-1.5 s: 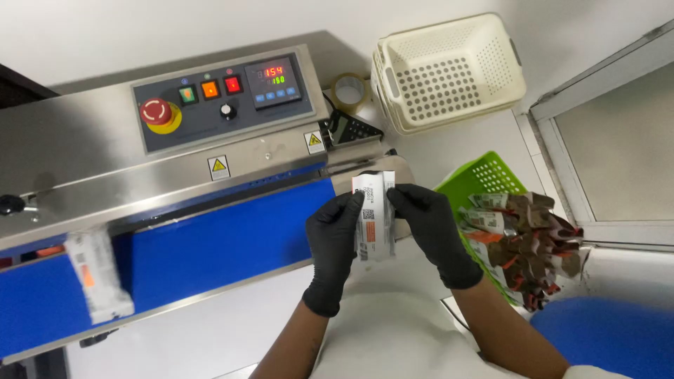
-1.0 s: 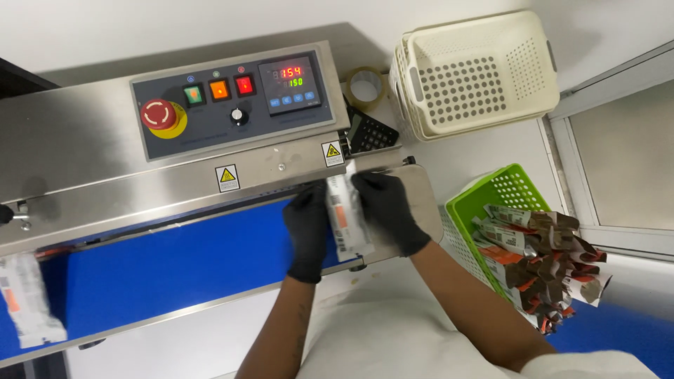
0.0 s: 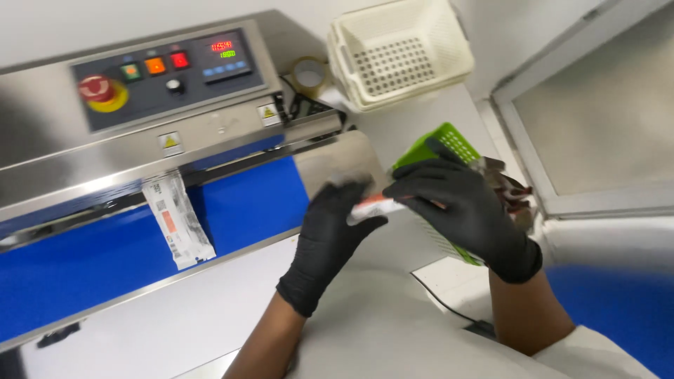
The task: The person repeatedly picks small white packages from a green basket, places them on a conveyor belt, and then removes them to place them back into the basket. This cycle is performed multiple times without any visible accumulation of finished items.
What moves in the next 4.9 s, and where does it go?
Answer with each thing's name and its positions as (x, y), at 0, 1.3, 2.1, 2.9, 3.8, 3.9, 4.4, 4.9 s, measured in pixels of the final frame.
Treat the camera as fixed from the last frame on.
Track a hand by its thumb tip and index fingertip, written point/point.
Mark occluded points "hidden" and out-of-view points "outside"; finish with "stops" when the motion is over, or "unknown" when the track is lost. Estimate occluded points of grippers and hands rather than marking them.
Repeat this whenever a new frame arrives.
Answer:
white snack packet: (379, 204) (282, 166) (203, 207) (203, 207) hidden hidden hidden hidden
white snack packet: hidden hidden (439, 143) (325, 185) (264, 182) (253, 189) stops
white snack packet: hidden hidden hidden hidden hidden hidden (411, 172) (343, 187)
left hand: (388, 220)/(370, 183) (271, 147)/(270, 151) (344, 201)/(336, 174) (320, 163)/(309, 171) (231, 183)/(232, 184) (212, 203)/(216, 202) (381, 218)/(357, 177) (330, 168)/(326, 171)
right hand: (396, 200)/(390, 195) (297, 151)/(302, 150) (455, 157)/(444, 147) (330, 200)/(327, 182) (310, 150)/(312, 151) (353, 155)/(353, 149) (429, 185)/(430, 181) (352, 194)/(353, 158)

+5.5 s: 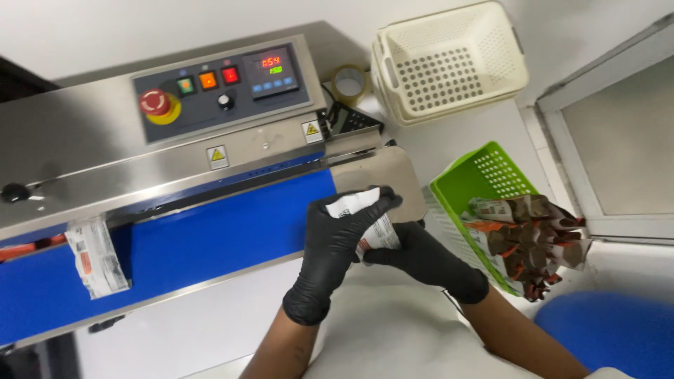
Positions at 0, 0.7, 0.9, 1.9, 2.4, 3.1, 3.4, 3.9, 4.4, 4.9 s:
white snack packet: (366, 218) (366, 220) (356, 206) (99, 263) (99, 263) (99, 263) (99, 263) (99, 263) hidden hidden
white snack packet: hidden hidden hidden hidden (457, 217) (275, 276) (291, 196) (296, 166) (264, 193) (93, 193)
white snack packet: hidden hidden hidden hidden hidden hidden hidden hidden (450, 193) (426, 264)
left hand: (386, 193)/(372, 182) (357, 206)/(347, 203) (352, 192)/(346, 190) (234, 202)/(233, 197) (376, 223)/(374, 207) (349, 203)/(349, 211) (348, 177)/(345, 179) (296, 164)/(298, 169) (255, 224)/(260, 215) (423, 216)/(416, 200)
right hand: (359, 259)/(358, 249) (370, 241)/(369, 213) (378, 192)/(377, 182) (378, 169)/(379, 159) (495, 193)/(491, 191) (369, 233)/(364, 215) (358, 182)/(365, 176) (326, 159)/(331, 160) (453, 214)/(456, 203) (430, 209)/(431, 192)

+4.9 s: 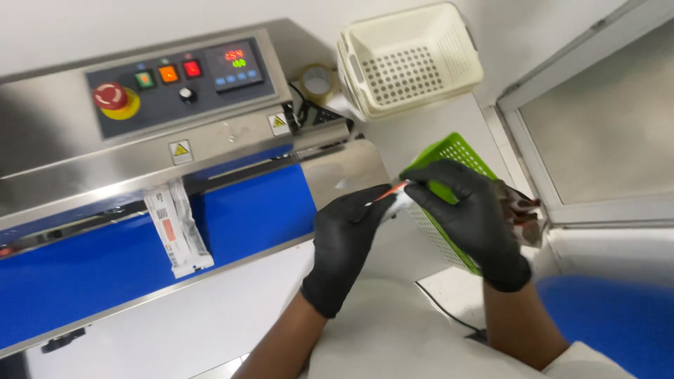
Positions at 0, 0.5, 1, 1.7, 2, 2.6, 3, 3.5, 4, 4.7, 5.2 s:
white snack packet: (394, 198) (298, 140) (267, 165) (28, 150) (28, 150) (28, 150) (28, 150) hidden hidden hidden hidden
white snack packet: hidden hidden hidden (421, 196) (364, 207) (320, 180) (275, 198) (222, 199) (158, 233) (158, 233) hidden
white snack packet: hidden hidden hidden hidden hidden hidden hidden (479, 191) (380, 196) (315, 176) (259, 198)
left hand: (397, 200)/(390, 185) (317, 154)/(319, 159) (241, 184)/(243, 185) (384, 232)/(378, 197) (365, 189)/(355, 186) (299, 151)/(299, 163) (231, 180)/(234, 188) (247, 228)/(249, 224) (376, 197)/(369, 188) (298, 153)/(300, 162) (227, 211)/(217, 200)
right hand: (403, 192)/(404, 176) (333, 159)/(339, 160) (307, 156)/(309, 157) (444, 210)/(439, 202) (376, 195)/(379, 162) (324, 152)/(328, 151) (314, 154)/(316, 151) (492, 187)/(493, 187) (391, 203)/(400, 155) (318, 151)/(323, 151) (356, 156)/(354, 151)

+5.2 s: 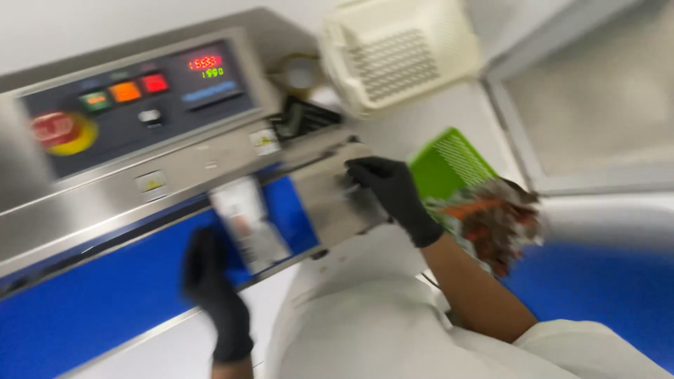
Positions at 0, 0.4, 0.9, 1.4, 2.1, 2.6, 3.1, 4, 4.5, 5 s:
white snack packet: (250, 224) (208, 241) (138, 306) (138, 306) hidden hidden hidden hidden hidden hidden
white snack packet: hidden (489, 191) (376, 225) (324, 199) (243, 226) (243, 226) (243, 226) (243, 226) hidden hidden
white snack packet: hidden hidden hidden hidden hidden (530, 200) (360, 243) (269, 213) (223, 246) (155, 311)
white snack packet: hidden hidden hidden hidden hidden hidden hidden hidden (487, 232) outside
left hand: (215, 244)/(202, 232) (246, 255)/(235, 240) (383, 219)/(374, 211) (309, 168)/(311, 175) (194, 255)/(181, 245) (306, 245)/(305, 234) (346, 211)/(336, 210) (228, 206)/(228, 205) (246, 257)/(239, 240) (414, 246)/(403, 215)
right hand: (353, 170)/(349, 164) (498, 179)/(500, 177) (386, 217)/(384, 196) (332, 168)/(334, 169) (387, 169)/(383, 163) (519, 191)/(515, 189) (363, 212)/(364, 186) (308, 174)/(309, 169) (445, 218)/(460, 211) (432, 251)/(426, 242)

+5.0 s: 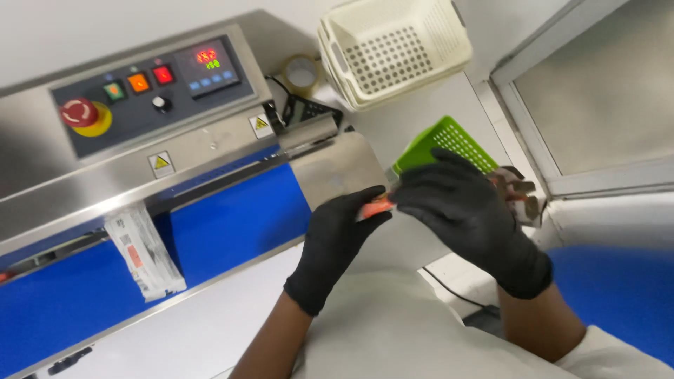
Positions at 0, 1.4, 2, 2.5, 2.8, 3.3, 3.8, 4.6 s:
white snack packet: (376, 206) (252, 162) (100, 262) (100, 262) (100, 262) (100, 262) hidden hidden
white snack packet: hidden hidden (448, 196) (359, 192) (329, 184) (302, 167) (263, 192) (184, 239)
left hand: (391, 215)/(382, 188) (246, 182)/(247, 187) (309, 224)/(297, 203) (377, 209)/(367, 198) (328, 171)/(317, 169) (299, 153)/(298, 156) (225, 188)/(222, 194) (405, 229)/(392, 186)
right hand: (400, 211)/(394, 202) (293, 156)/(295, 152) (461, 186)/(460, 184) (358, 237)/(354, 209) (342, 210)/(341, 201) (319, 150)/(322, 149) (302, 156)/(305, 156) (417, 215)/(412, 207)

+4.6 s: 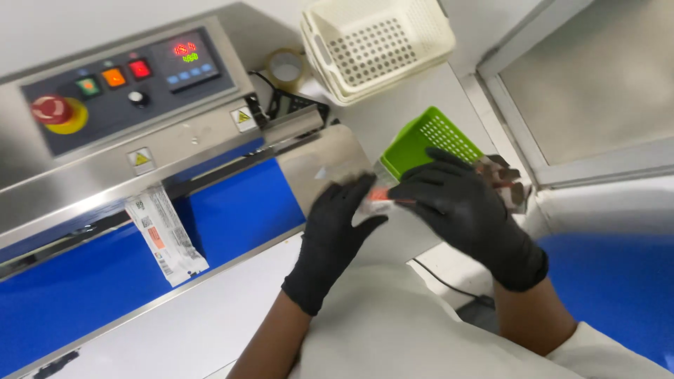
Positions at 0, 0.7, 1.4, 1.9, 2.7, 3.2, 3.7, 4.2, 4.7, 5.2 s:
white snack packet: (376, 200) (250, 109) (214, 85) (216, 108) (229, 160) (214, 193) outside stops
white snack packet: hidden hidden hidden hidden hidden (441, 202) (380, 202) (311, 167) (306, 169) (304, 170)
left hand: (388, 218)/(374, 176) (328, 171)/(313, 155) (339, 186)/(325, 182) (293, 155)/(290, 153) (224, 174)/(223, 179) (215, 230)/(215, 220) (379, 205)/(373, 191) (336, 184)/(299, 152) (305, 143)/(292, 140) (290, 147)/(290, 153)
right hand: (399, 204)/(393, 196) (317, 221)/(322, 210) (323, 165)/(325, 159) (311, 157)/(317, 155) (275, 156)/(278, 156) (449, 203)/(453, 210) (376, 206)/(382, 185) (319, 215)/(322, 208) (305, 201)/(306, 196) (310, 147)/(314, 148)

